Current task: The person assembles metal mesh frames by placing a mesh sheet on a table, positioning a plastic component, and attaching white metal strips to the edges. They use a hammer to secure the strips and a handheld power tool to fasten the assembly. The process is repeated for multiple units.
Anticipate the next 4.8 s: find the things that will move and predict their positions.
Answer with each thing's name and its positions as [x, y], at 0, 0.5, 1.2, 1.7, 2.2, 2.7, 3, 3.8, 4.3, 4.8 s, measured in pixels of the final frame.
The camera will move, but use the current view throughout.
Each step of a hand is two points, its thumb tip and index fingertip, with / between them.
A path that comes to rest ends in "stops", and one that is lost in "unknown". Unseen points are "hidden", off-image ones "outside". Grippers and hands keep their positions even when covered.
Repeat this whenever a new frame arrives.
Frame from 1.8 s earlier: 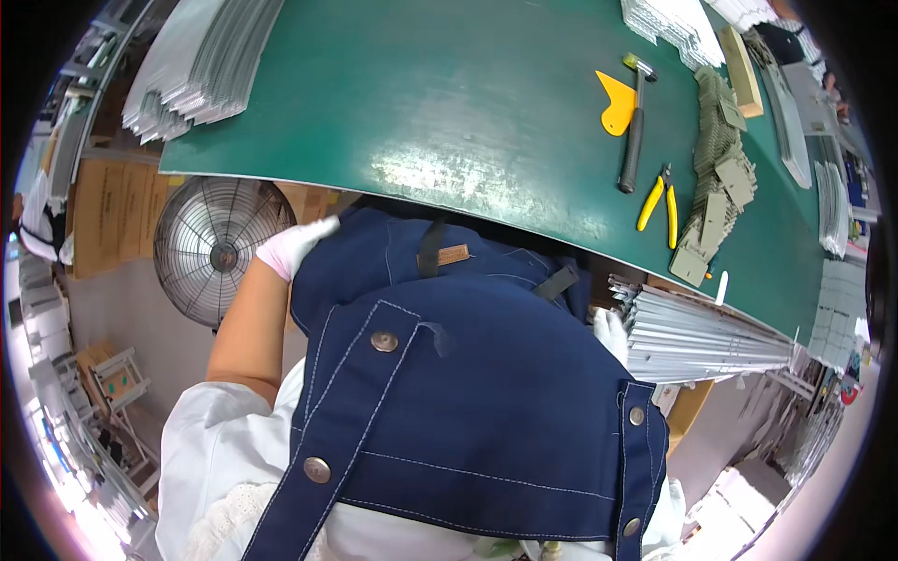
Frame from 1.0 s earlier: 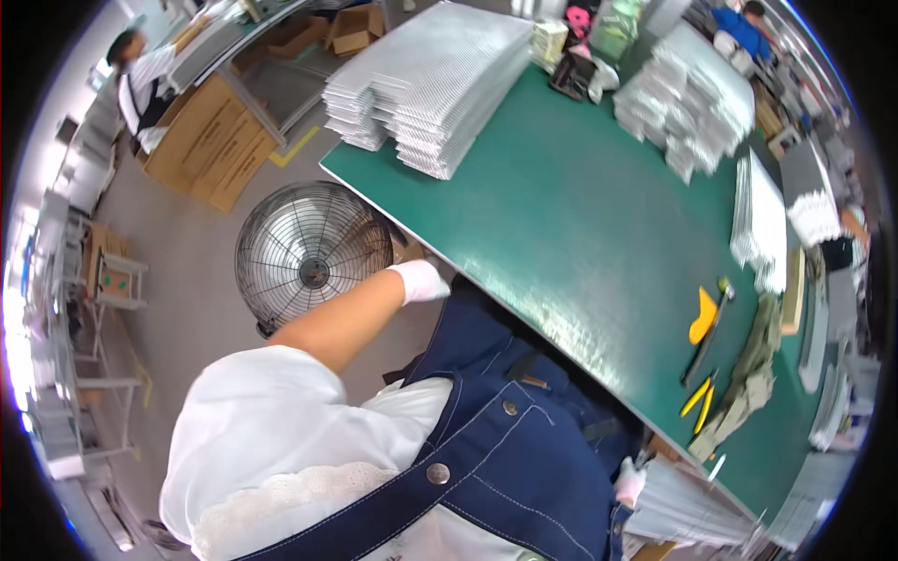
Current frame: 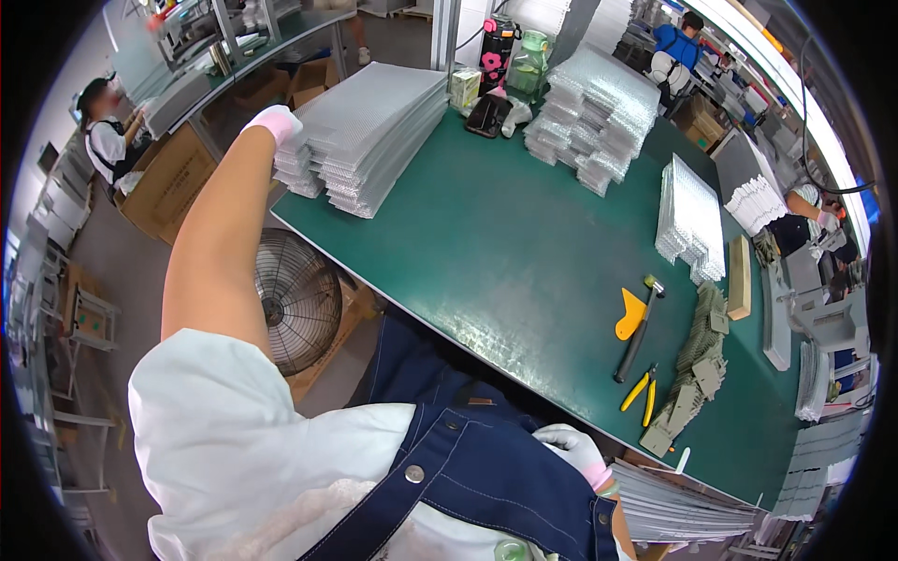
fine metal mesh sheet: [368, 107] [368, 107] [368, 107] [373, 107] [533, 205] [557, 288] stops
coarse metal mesh sheet: [606, 87] [606, 87] [606, 87] [606, 87] [606, 87] [606, 87] [606, 87] [615, 84] [640, 73] [575, 281]
left hand: [291, 122]/[282, 112] [466, 405]/[465, 402] [445, 311]/[453, 302] [303, 136]/[301, 112] [461, 284]/[451, 255] [524, 317]/[547, 286] [525, 321]/[547, 286] [592, 48]/[591, 41] [601, 52]/[594, 41] [533, 286]/[527, 247]
right hand: [537, 449]/[535, 429] [538, 402]/[535, 395] [566, 421]/[565, 403] [552, 396]/[553, 384] [623, 356]/[625, 341] [634, 348]/[650, 336] [621, 335]/[636, 317] [641, 112]/[661, 114] [692, 149]/[702, 130] [582, 353]/[611, 347]

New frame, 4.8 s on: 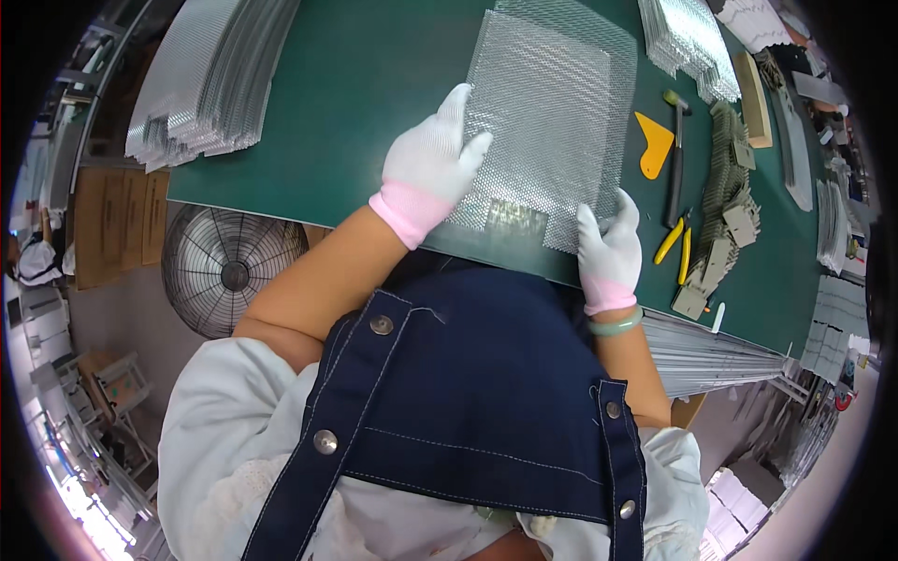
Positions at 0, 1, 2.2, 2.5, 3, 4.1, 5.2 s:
shiny metal mesh sheet: [695, 31] [695, 31] [689, 10] outside [543, 15] [539, 122] [537, 125]
left hand: [488, 140]/[462, 89] [483, 158]/[490, 117] [493, 180]/[473, 137] [493, 183]/[472, 143] [657, 83]/[638, 48] [485, 139]/[445, 120] [488, 131]/[449, 123]
right hand: [582, 210]/[619, 193] [570, 214]/[586, 181] [673, 20]/[673, 22] [743, 9]/[742, 14] [644, 221]/[648, 192] [579, 167]/[622, 148] [581, 157]/[609, 155]

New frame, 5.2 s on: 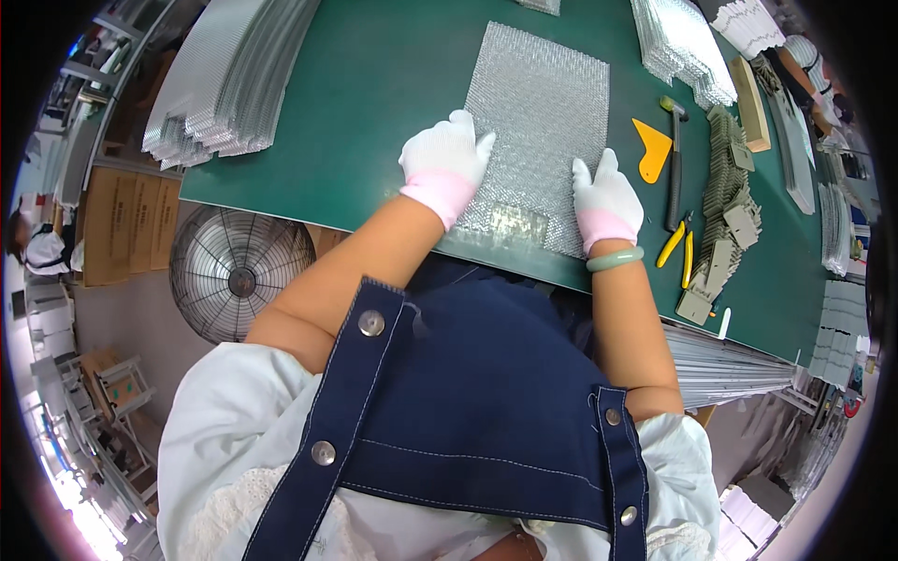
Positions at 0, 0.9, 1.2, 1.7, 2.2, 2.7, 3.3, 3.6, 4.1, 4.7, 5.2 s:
shiny metal mesh sheet: [536, 133] [541, 136] [553, 140] [518, 172] stops
gray-green plastic latch: hidden [698, 310] [702, 298] [709, 284] [501, 299] [501, 291] [499, 299] [499, 292] [499, 284] stops
left hand: [488, 139]/[452, 132] [484, 263]/[479, 205] [492, 242]/[480, 215] [457, 263]/[434, 271] [462, 248]/[476, 264] [465, 256]/[468, 256] [460, 253]/[467, 257] [460, 253]/[466, 255] [460, 253]/[467, 253] [467, 259]/[480, 274] [468, 269]/[474, 281]
right hand: [580, 163]/[607, 162] [509, 271]/[547, 226] [713, 274]/[724, 269] [717, 282]/[716, 259] [516, 296]/[504, 284] [519, 291]/[506, 277] [515, 298]/[501, 284] [517, 293]/[502, 276] [516, 286]/[501, 272] [513, 282]/[493, 274] [552, 277]/[537, 275]

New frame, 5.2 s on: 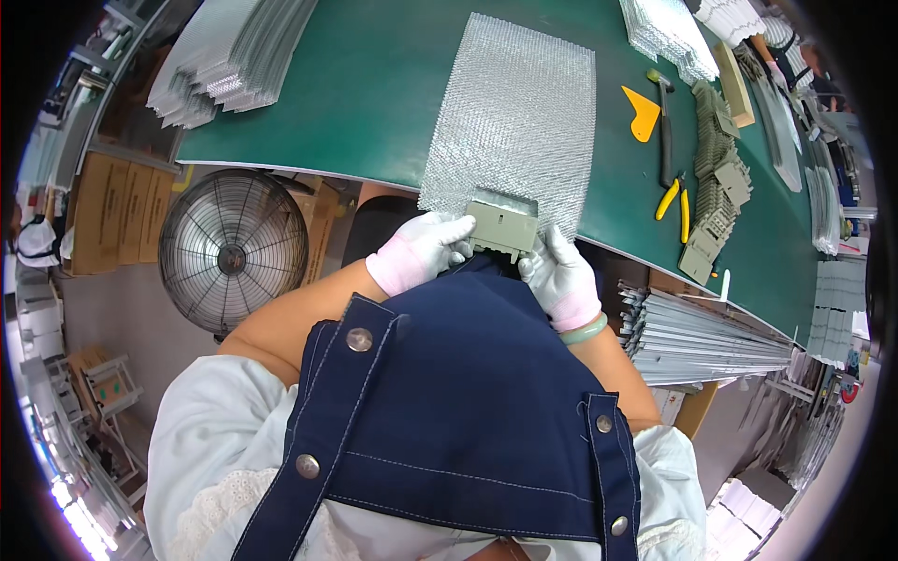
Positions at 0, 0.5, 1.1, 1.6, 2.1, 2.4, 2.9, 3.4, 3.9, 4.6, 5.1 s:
shiny metal mesh sheet: [515, 119] [529, 123] [530, 144] [532, 142] [538, 138] [540, 144] [544, 145] [537, 120] stops
gray-green plastic latch: [501, 227] [511, 223] [525, 240] [519, 243] [528, 234] [529, 240] [530, 234] [530, 195] stops
white metal frame strip: hidden hidden hidden hidden hidden hidden hidden [706, 385] [692, 285] [567, 322] [562, 319]
left hand: [472, 218]/[476, 233] [499, 161]/[481, 150] [520, 206]/[545, 165] [519, 207]/[544, 168] [544, 207]/[558, 149] [543, 209]/[558, 158] [542, 205]/[560, 158] [549, 202]/[586, 161] [649, 201]/[666, 238] [476, 153]/[468, 117] [462, 155]/[444, 131]
right hand: [555, 227]/[540, 225] [522, 240]/[498, 243] [537, 232]/[508, 241] [525, 240]/[498, 245] [537, 227]/[506, 236] [537, 232]/[511, 238] [530, 229]/[499, 239] [669, 372]/[663, 382] [720, 328]/[681, 297] [641, 168]/[660, 146] [583, 192]/[618, 157]

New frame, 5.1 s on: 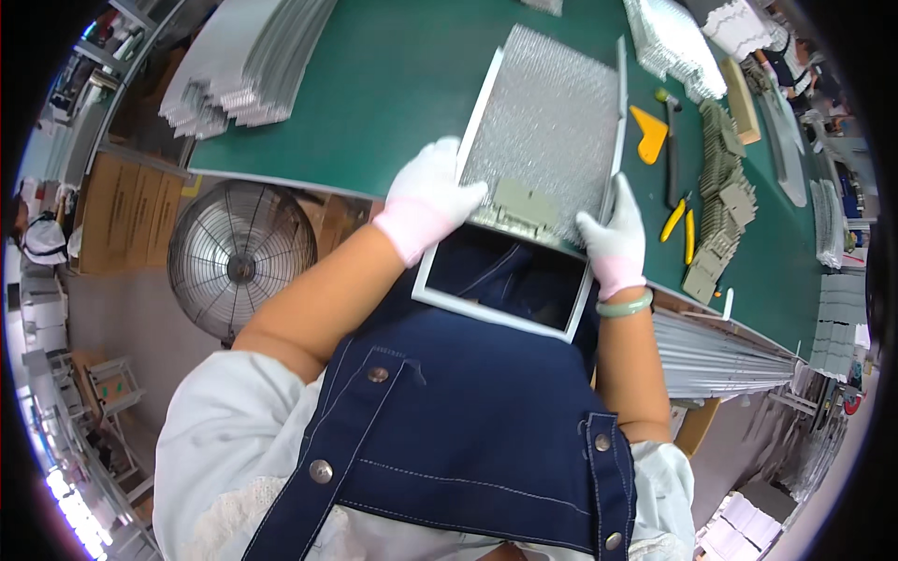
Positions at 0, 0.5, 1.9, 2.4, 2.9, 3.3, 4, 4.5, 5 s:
shiny metal mesh sheet: [543, 133] [543, 133] [543, 133] [543, 133] [528, 170] [520, 187] stops
gray-green plastic latch: [525, 205] [525, 205] [525, 205] [525, 205] [508, 255] [509, 265] stops
white metal frame strip: [567, 338] [569, 332] [557, 316] [568, 318] [565, 314] [569, 310] stops
left hand: [473, 176]/[455, 152] [468, 227]/[467, 230] [436, 222]/[448, 217] [441, 229]/[454, 212] [448, 221]/[458, 207] [448, 232]/[453, 224] [459, 233]/[468, 225] [458, 222]/[469, 212] [460, 224]/[472, 221]
right hand: [590, 213]/[624, 178] [589, 270]/[613, 247] [563, 267]/[556, 270] [573, 267]/[571, 262] [572, 269]/[568, 261] [572, 266]/[571, 254] [571, 263]/[565, 258] [572, 262]/[568, 248] [579, 260]/[571, 256]

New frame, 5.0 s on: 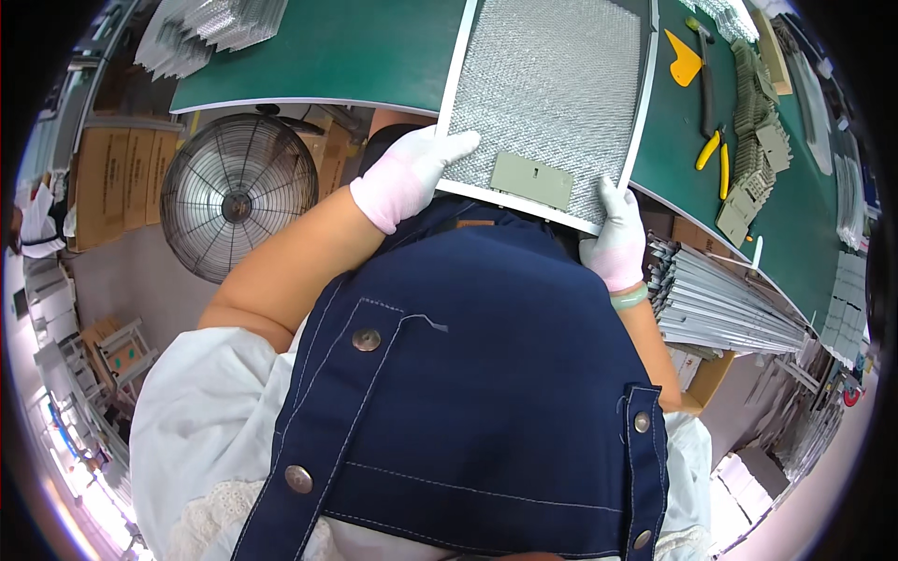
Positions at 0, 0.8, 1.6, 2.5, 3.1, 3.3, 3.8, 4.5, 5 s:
shiny metal mesh sheet: [547, 95] [547, 106] [547, 115] [570, 77] [584, 56] [593, 50] [644, 72] [556, 178] [530, 175]
gray-green plastic latch: [532, 181] [524, 206] [528, 225] [522, 235] [524, 233] [521, 229] [674, 248] [711, 295] [691, 283]
white metal frame strip: [598, 230] [597, 260] [605, 277] [615, 279] [617, 281] [618, 277] [751, 261] [759, 259] [617, 68]
left hand: [475, 130]/[487, 129] [462, 135]/[470, 130] [478, 111]/[482, 126] [493, 29]/[493, 31] outside outside [568, 54]/[572, 58] [636, 82]/[615, 58] [562, 54]/[528, 26]
right hand: [609, 180]/[598, 175] [611, 189]/[600, 190] [626, 173]/[608, 167] [671, 136]/[657, 135] [686, 134]/[674, 131] [687, 137]/[675, 108] [756, 117]/[728, 75] [674, 135]/[682, 132] [623, 94]/[656, 113]

